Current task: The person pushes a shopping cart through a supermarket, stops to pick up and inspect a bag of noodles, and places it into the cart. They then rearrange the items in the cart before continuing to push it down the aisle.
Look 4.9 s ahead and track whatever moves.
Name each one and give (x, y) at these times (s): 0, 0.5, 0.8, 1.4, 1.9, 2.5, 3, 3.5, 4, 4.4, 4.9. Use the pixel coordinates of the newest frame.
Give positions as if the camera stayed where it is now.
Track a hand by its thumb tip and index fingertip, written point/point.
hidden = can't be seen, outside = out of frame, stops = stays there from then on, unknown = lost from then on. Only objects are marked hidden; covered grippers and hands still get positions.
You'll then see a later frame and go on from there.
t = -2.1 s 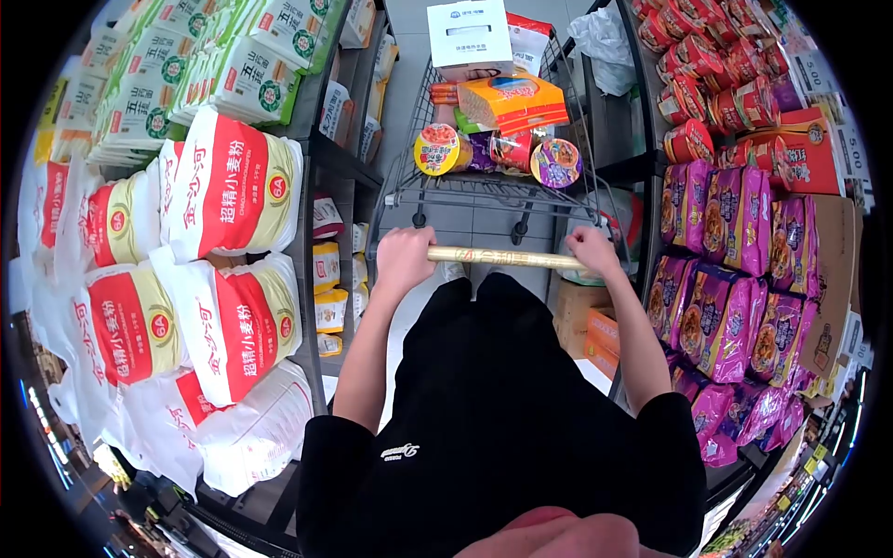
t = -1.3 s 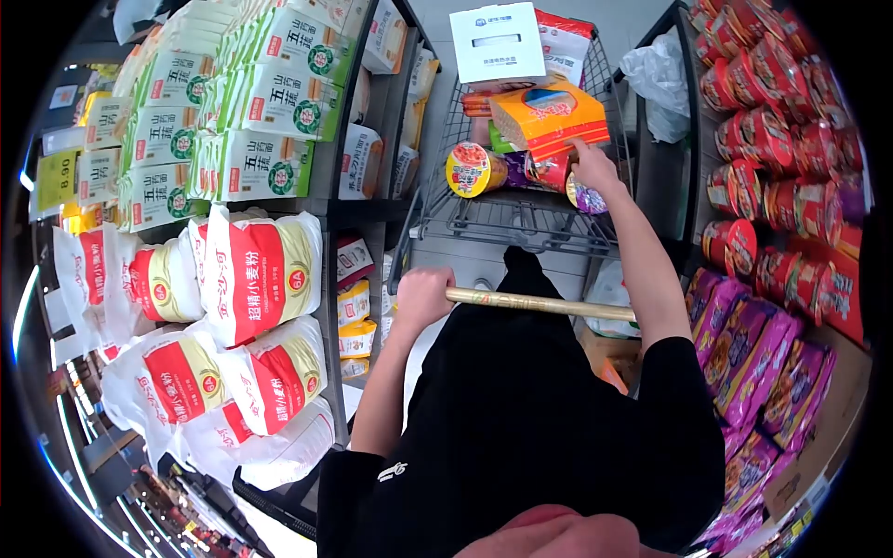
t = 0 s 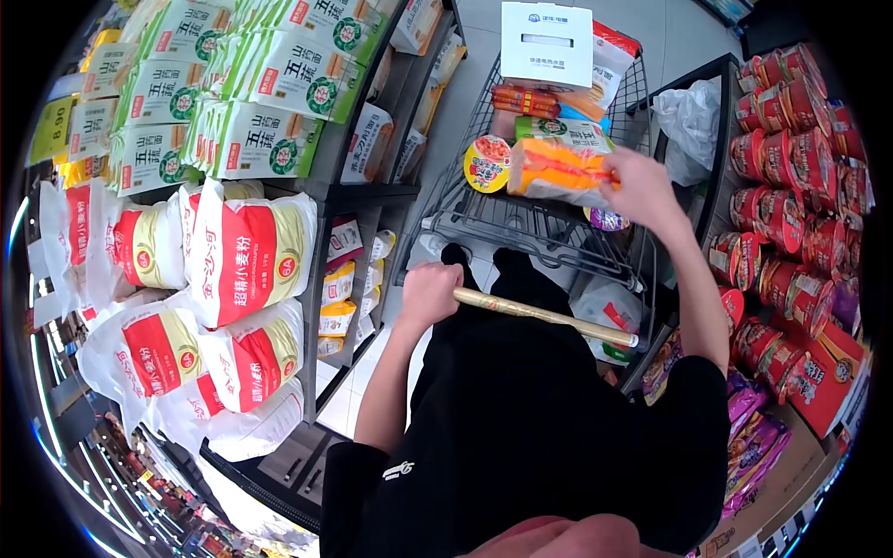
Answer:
wire shopping cart: (544, 184) (546, 189) (545, 185) (549, 175) (550, 175) (553, 170) (558, 158) stops
orange bag of rice noodles: (561, 172) (560, 218) (600, 196) stops
green and white noodle bag: (561, 133) (561, 133) (561, 133) (567, 129) (568, 126) (632, 119) (650, 234) (510, 262) (437, 231) (316, 196) (248, 173)
left hand: (450, 288)/(453, 287) (450, 286)/(453, 286) (451, 287)/(454, 285) (458, 286)/(462, 281) (464, 281)/(465, 278) (471, 279)/(476, 271) (539, 260)/(529, 188) (469, 293)/(495, 227) (421, 269)/(435, 222) (345, 242)/(330, 209) (270, 207)/(238, 194)
right hand: (608, 182)/(612, 177) (585, 238)/(589, 235) (611, 133)/(612, 146) (611, 131)/(606, 137) (601, 125)/(601, 127) (652, 113)/(652, 99) (748, 219)/(742, 206) (609, 283)/(589, 167) (505, 212)/(486, 159) (337, 193)/(321, 165) (249, 145)/(230, 144)

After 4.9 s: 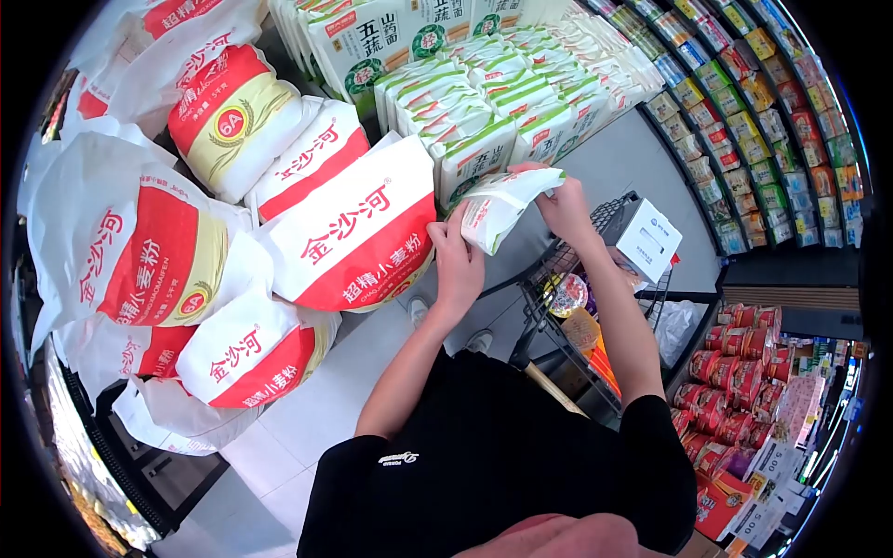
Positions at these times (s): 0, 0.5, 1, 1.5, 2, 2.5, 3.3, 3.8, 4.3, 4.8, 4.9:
green and white noodle bag: (505, 204) (495, 182) (481, 185) stops
white electric kettle box: (646, 239) (646, 239) (646, 239) (646, 239) (646, 239) (649, 244) (645, 269) (621, 269) (631, 266) stops
white and orange sliced noodle bag: (661, 274) (661, 274) (661, 274) (661, 274) (661, 274) (661, 274) (661, 274) (661, 274) (639, 253) (644, 250) (649, 251)
left hand: (475, 239)/(462, 202) (470, 212)/(454, 189) (479, 240)/(449, 203) (483, 258)/(463, 224) (603, 301)/(608, 296) (630, 243)/(622, 223) (629, 271)/(618, 248) (609, 281)/(609, 247) (607, 324)/(616, 313) (568, 309)/(571, 298) (572, 312)/(576, 300)
right hand: (528, 188)/(517, 169) (512, 180)/(515, 167) (550, 260)/(549, 251) (616, 314)/(614, 310) (639, 344)/(641, 341) (668, 289)/(672, 281) (648, 309)/(663, 296) (665, 285)/(661, 284) (659, 247)/(661, 242) (659, 247)/(659, 251) (664, 245)/(666, 248)

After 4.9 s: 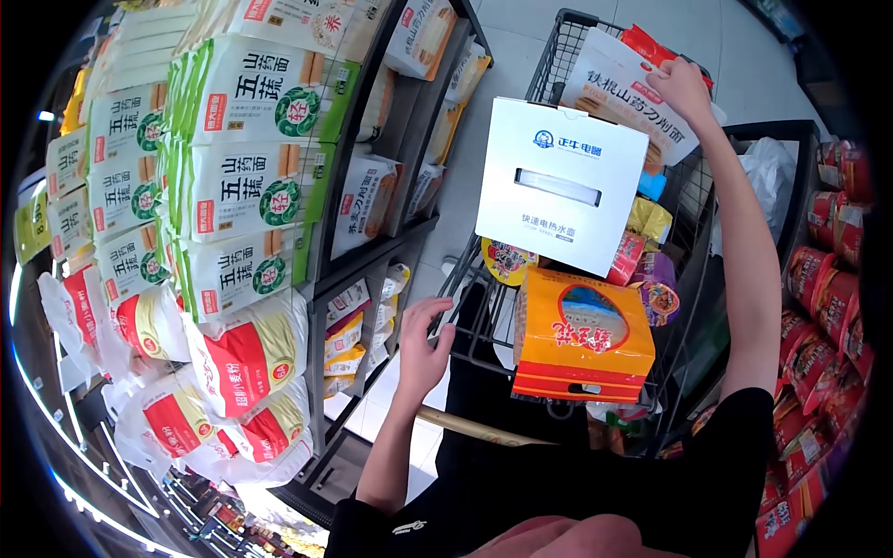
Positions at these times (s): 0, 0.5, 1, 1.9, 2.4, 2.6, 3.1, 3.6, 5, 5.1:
white electric kettle box: (561, 186) (561, 186) (561, 186) (561, 186) (561, 186) (561, 186) (561, 186) (561, 186) (534, 133) (546, 106)
white and orange sliced noodle bag: (632, 100) (613, 68) (376, 95) (376, 146) (383, 134) (384, 140) (389, 120) (400, 111) (387, 107) (387, 107)
left hand: (449, 327)/(449, 307) (447, 311)/(445, 290) (379, 219)/(413, 204) (388, 176)/(406, 156) (388, 169)/(395, 149) (411, 160)/(421, 149) (431, 128)/(438, 113) (411, 131)/(424, 122) (531, 164)/(512, 128) (561, 142)/(537, 100)
right hand: (651, 78)/(661, 79) (652, 26)/(679, 34) (433, 25)/(440, 10) (393, 132)/(396, 121) (394, 122)/(403, 119) (387, 130)/(390, 126) (391, 157)/(392, 139) (593, 218)/(582, 197) (620, 249)/(667, 198) (652, 233)/(694, 184)

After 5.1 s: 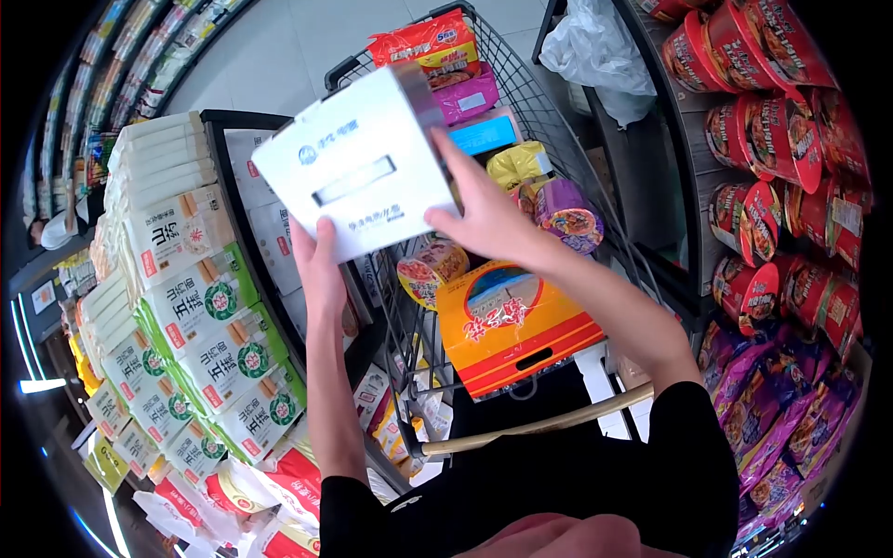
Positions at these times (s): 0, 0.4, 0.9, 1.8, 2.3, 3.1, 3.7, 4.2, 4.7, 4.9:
wire shopping cart: (488, 237) (488, 237) (488, 237) (499, 236) (493, 270) (507, 350) (494, 404) (493, 436) (509, 468) (516, 475)
white electric kettle box: (357, 167) (430, 114) (466, 102) (488, 44) stops
left hand: (325, 216)/(308, 197) (400, 153)/(374, 124) (430, 136)/(408, 108) (464, 458)/(454, 441) (456, 466)/(439, 457) (454, 484)/(445, 481) (444, 493)/(440, 494) (453, 512)/(451, 515) (476, 525)/(475, 528) (484, 528)/(484, 530)
right hand: (432, 209)/(442, 133) (499, 145)/(499, 88) (528, 132)/(529, 91) (623, 371)/(631, 368) (600, 402)/(609, 406) (573, 476)/(584, 466) (557, 486)/(567, 474) (555, 499)/(565, 486) (566, 512)/(574, 500) (571, 518)/(577, 507)

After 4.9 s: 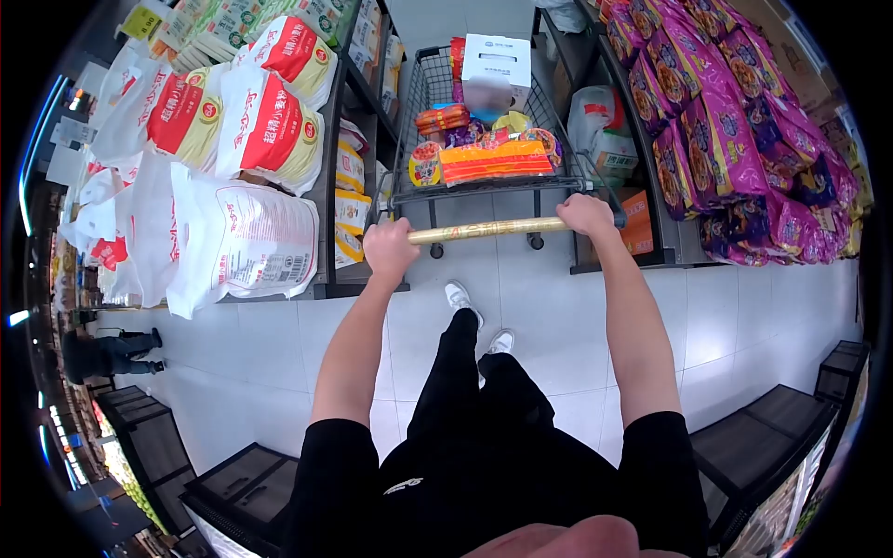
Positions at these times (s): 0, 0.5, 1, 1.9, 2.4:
wire shopping cart: (477, 139) (497, 194) (500, 295) (498, 427) (507, 461)
left hand: (409, 236)/(407, 237) (425, 309)/(419, 309) (425, 403)/(418, 393) (397, 479)/(395, 465) (397, 494)/(399, 484)
right hand: (564, 211)/(570, 215) (582, 291)/(585, 286) (570, 395)/(572, 393) (512, 504)/(513, 500) (499, 529)/(500, 525)

